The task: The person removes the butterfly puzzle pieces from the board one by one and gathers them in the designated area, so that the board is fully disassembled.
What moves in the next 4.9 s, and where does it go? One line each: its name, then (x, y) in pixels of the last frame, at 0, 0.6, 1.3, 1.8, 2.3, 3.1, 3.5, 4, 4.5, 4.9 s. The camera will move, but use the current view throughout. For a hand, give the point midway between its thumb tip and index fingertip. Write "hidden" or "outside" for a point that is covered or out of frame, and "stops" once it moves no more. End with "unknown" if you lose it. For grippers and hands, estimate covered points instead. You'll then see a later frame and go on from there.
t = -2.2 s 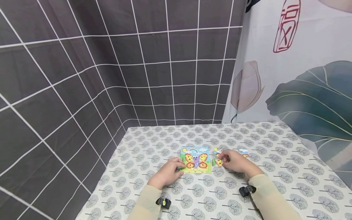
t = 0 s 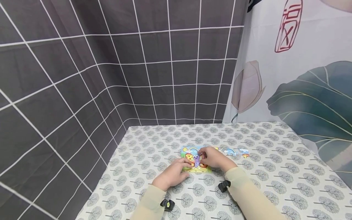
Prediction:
purple butterfly face puzzle piece: (196, 158) (196, 158) (197, 157) (196, 157) (196, 156) (200, 155) (204, 157) (211, 158) (219, 159) (225, 160)
right hand: (201, 158) (201, 159) (201, 159) (202, 156) (202, 156) (205, 156) (210, 156) (217, 157) (225, 158) (231, 160)

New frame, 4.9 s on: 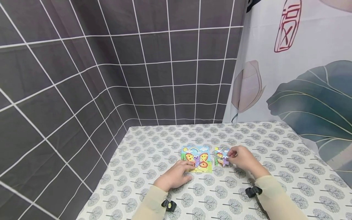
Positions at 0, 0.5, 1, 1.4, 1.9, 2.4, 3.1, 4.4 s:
purple butterfly face puzzle piece: (225, 159) (232, 162) (233, 163) (233, 163) (233, 163) hidden hidden hidden
right hand: (231, 160) (238, 162) (240, 163) (240, 163) (240, 163) (231, 160) (214, 160) (209, 157)

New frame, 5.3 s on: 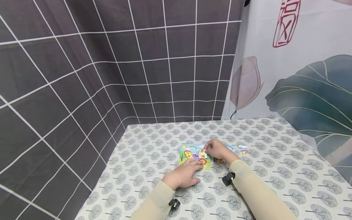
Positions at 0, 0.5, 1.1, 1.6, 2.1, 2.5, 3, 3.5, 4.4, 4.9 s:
yellow wing puzzle piece: (203, 154) (206, 154) (215, 155) (224, 155) (236, 156) (244, 157) (247, 158) stops
right hand: (208, 152) (212, 152) (220, 153) (231, 153) (243, 154) (250, 155) (254, 157) (256, 158) (255, 157) (244, 155)

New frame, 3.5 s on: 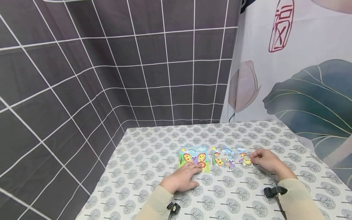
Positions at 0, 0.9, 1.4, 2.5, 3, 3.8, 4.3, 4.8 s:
left hand: (203, 177) (203, 177) (199, 171) (186, 165) stops
right hand: (254, 160) (254, 159) (243, 157) (200, 160) (192, 165) stops

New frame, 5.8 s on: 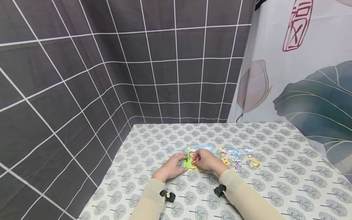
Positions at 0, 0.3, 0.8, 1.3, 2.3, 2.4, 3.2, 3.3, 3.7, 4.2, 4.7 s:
green corner puzzle piece: (190, 164) (193, 164) (200, 164) (206, 165) (219, 168) (220, 169) (225, 172) stops
right hand: (197, 164) (199, 164) (205, 164) (212, 165) (225, 169) (226, 170) (230, 174) (230, 174) (230, 174) (228, 171) (219, 168)

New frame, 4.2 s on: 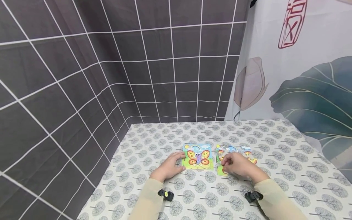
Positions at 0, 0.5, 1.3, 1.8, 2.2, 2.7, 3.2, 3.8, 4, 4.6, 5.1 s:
butterfly tail puzzle piece: (199, 164) (199, 164) (199, 164) (198, 164) (198, 164) (197, 163) (198, 162) (198, 162) (198, 162) (204, 162) (214, 162)
right hand: (225, 169) (217, 166) (202, 165) (203, 165) (203, 165) (203, 164) (204, 163) (205, 162) (205, 162) (210, 161) (220, 162)

